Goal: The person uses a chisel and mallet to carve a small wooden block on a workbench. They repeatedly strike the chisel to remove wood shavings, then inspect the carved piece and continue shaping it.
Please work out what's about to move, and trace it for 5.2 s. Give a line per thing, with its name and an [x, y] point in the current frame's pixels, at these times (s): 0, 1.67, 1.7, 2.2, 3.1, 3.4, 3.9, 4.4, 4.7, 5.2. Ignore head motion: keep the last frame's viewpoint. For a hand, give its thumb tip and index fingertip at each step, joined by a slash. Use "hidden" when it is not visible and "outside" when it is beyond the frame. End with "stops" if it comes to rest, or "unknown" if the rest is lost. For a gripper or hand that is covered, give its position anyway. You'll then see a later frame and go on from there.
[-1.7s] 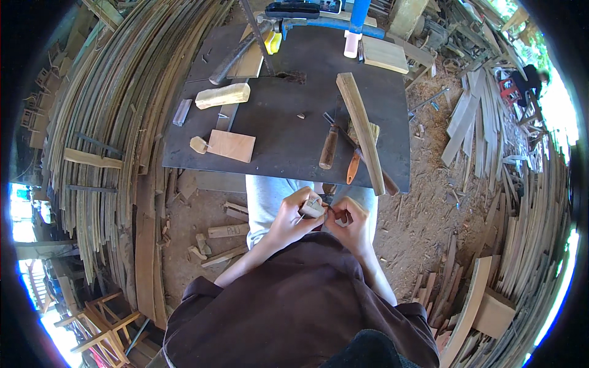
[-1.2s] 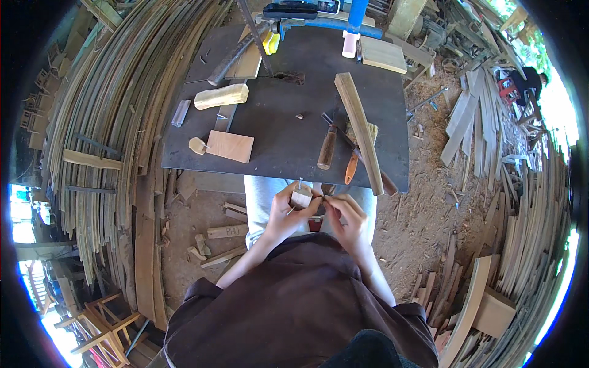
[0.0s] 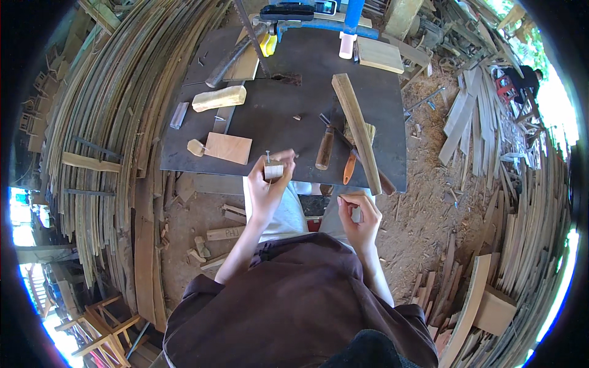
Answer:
small wooden block with nail: [273, 170] [312, 209] [312, 209] [286, 184] [308, 212] [310, 217] [306, 213] [307, 217] [304, 209] [298, 207]
left hand: [293, 166]/[288, 165] [323, 213]/[316, 205] [323, 213]/[317, 206] [306, 184]/[300, 183] [320, 212]/[309, 206] [323, 210]/[313, 207] [319, 210]/[311, 204] [318, 212]/[311, 207] [317, 202]/[308, 198] [318, 204]/[307, 200]
right hand: [341, 201]/[344, 198] [330, 208]/[333, 207] [330, 209]/[334, 207] [333, 206]/[336, 198] [334, 207]/[334, 200] [332, 208]/[335, 205] [334, 204]/[335, 198] [332, 201]/[332, 194] stops

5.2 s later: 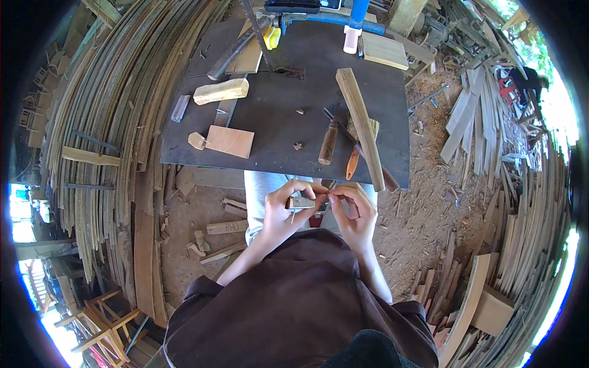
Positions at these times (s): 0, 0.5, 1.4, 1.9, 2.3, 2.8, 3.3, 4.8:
small wooden block with nail: [300, 202] [304, 204] [279, 190] [277, 148] [272, 158] [282, 176] [287, 182] [313, 186]
left hand: [321, 199]/[310, 196] [320, 202]/[311, 196] [299, 188]/[297, 184] [299, 148]/[295, 147] [288, 155]/[281, 156] [274, 167]/[284, 161] [282, 173]/[294, 174] [315, 196]/[306, 168]
right hand: [331, 197]/[335, 191] [331, 198]/[333, 193] [366, 194]/[370, 188] [390, 131]/[395, 121] [376, 179]/[377, 172] [356, 190]/[357, 185] [341, 196]/[340, 190] [334, 205]/[337, 209]

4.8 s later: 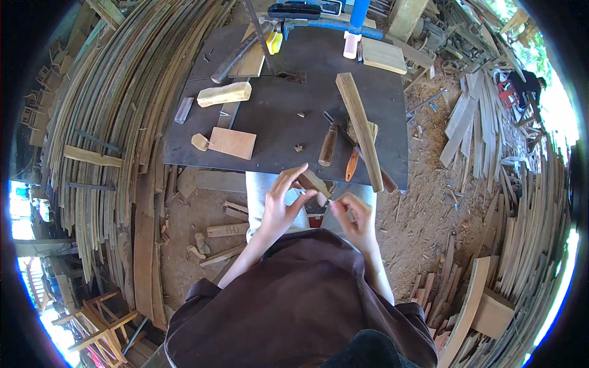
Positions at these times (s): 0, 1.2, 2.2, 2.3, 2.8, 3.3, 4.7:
small wooden block with nail: [314, 186] [314, 187] [312, 202] [313, 202] [314, 196] [312, 213] [320, 189]
left hand: [315, 195]/[307, 168] [307, 177]/[313, 158] [310, 211]/[312, 195] [310, 210]/[312, 194] [307, 204]/[311, 188] [304, 223]/[312, 206] [324, 194]/[326, 185]
right hand: [334, 205]/[337, 208] [313, 214]/[313, 207] [331, 213]/[338, 208] [329, 215]/[341, 213] [327, 208]/[342, 211] [326, 228]/[341, 226] [353, 182]/[360, 193]

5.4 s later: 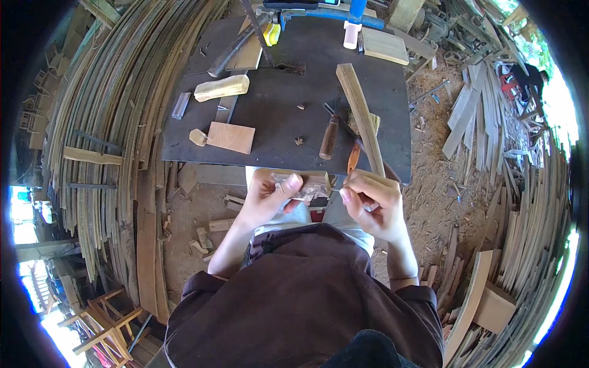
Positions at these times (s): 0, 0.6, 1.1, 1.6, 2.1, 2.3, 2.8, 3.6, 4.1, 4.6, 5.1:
small wooden block with nail: [307, 184] [289, 151] [289, 177] [306, 158] [297, 146] [297, 150] [319, 187] [312, 176] [320, 188] [315, 176] [312, 176]
loose metal nail: [338, 190] [346, 167] [352, 171] [348, 170] [329, 147] [320, 134] stops
left hand: [298, 175]/[301, 198] [292, 162]/[298, 150] [291, 176]/[298, 150] [296, 168]/[302, 143] [298, 154]/[296, 136] [295, 159]/[294, 144] [314, 195]/[321, 178] [306, 166]/[310, 188] [316, 179]/[308, 201] [320, 191]/[312, 161] [315, 185]/[316, 153]
right hand: [342, 192]/[349, 196] [357, 176]/[356, 166] [362, 180]/[361, 169] [358, 180]/[357, 169] [332, 144]/[340, 151] [326, 133]/[329, 134] [331, 184]/[330, 171] [332, 193]/[327, 184] [331, 202]/[336, 202] [319, 194]/[326, 201] [313, 197]/[327, 202]

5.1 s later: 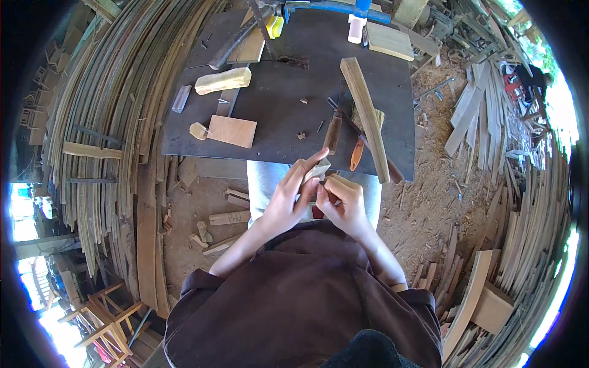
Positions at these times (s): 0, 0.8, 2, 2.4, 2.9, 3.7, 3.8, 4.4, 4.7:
small wooden block with nail: [316, 172] [300, 169] [299, 151] [296, 155] [296, 152] [298, 146] [300, 147] stops
flat chisel with wooden handle: [334, 125] [334, 125] [334, 125] [335, 124] [340, 128] [353, 146] [349, 140] [342, 113] [346, 110]
long wooden stick: [367, 117] [367, 117] [367, 117] [367, 117] [376, 114] [384, 109] stops
left hand: [319, 181]/[321, 149] [292, 142]/[301, 178] [289, 156]/[293, 147] [291, 154]/[291, 148] [295, 147]/[289, 140] [314, 159]/[289, 127] [315, 159]/[293, 128] [316, 158]/[300, 130] [314, 158]/[299, 131]
right hand: [316, 194]/[330, 199] [311, 186]/[323, 188] [331, 172]/[330, 169] [336, 126]/[347, 115] [336, 142]/[342, 126] [346, 143]/[348, 141] [340, 137]/[342, 141] [339, 92]/[336, 124] [343, 84]/[342, 120]

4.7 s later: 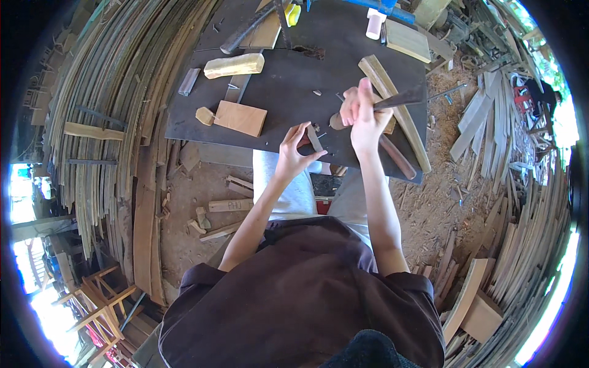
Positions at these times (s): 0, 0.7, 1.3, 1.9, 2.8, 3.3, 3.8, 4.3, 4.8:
flat chisel with wooden handle: [373, 109] [364, 120] [339, 115] [339, 100] [329, 99] [329, 101] [355, 98] [337, 104] [348, 112]
left hand: [324, 153]/[310, 124] [317, 155]/[308, 122] [314, 156]/[308, 122] [314, 156]/[308, 122] [319, 153]/[315, 120] [322, 152]/[319, 120] [323, 151]/[318, 117] [329, 151]/[326, 118] [313, 167]/[315, 124]
right hand: [365, 80]/[360, 117] [345, 100]/[348, 134] [325, 102]/[330, 132] [314, 82]/[321, 118] [307, 86]/[316, 118] [309, 89]/[318, 118] [327, 81]/[337, 117] [319, 94]/[328, 121] [342, 117]/[351, 109]

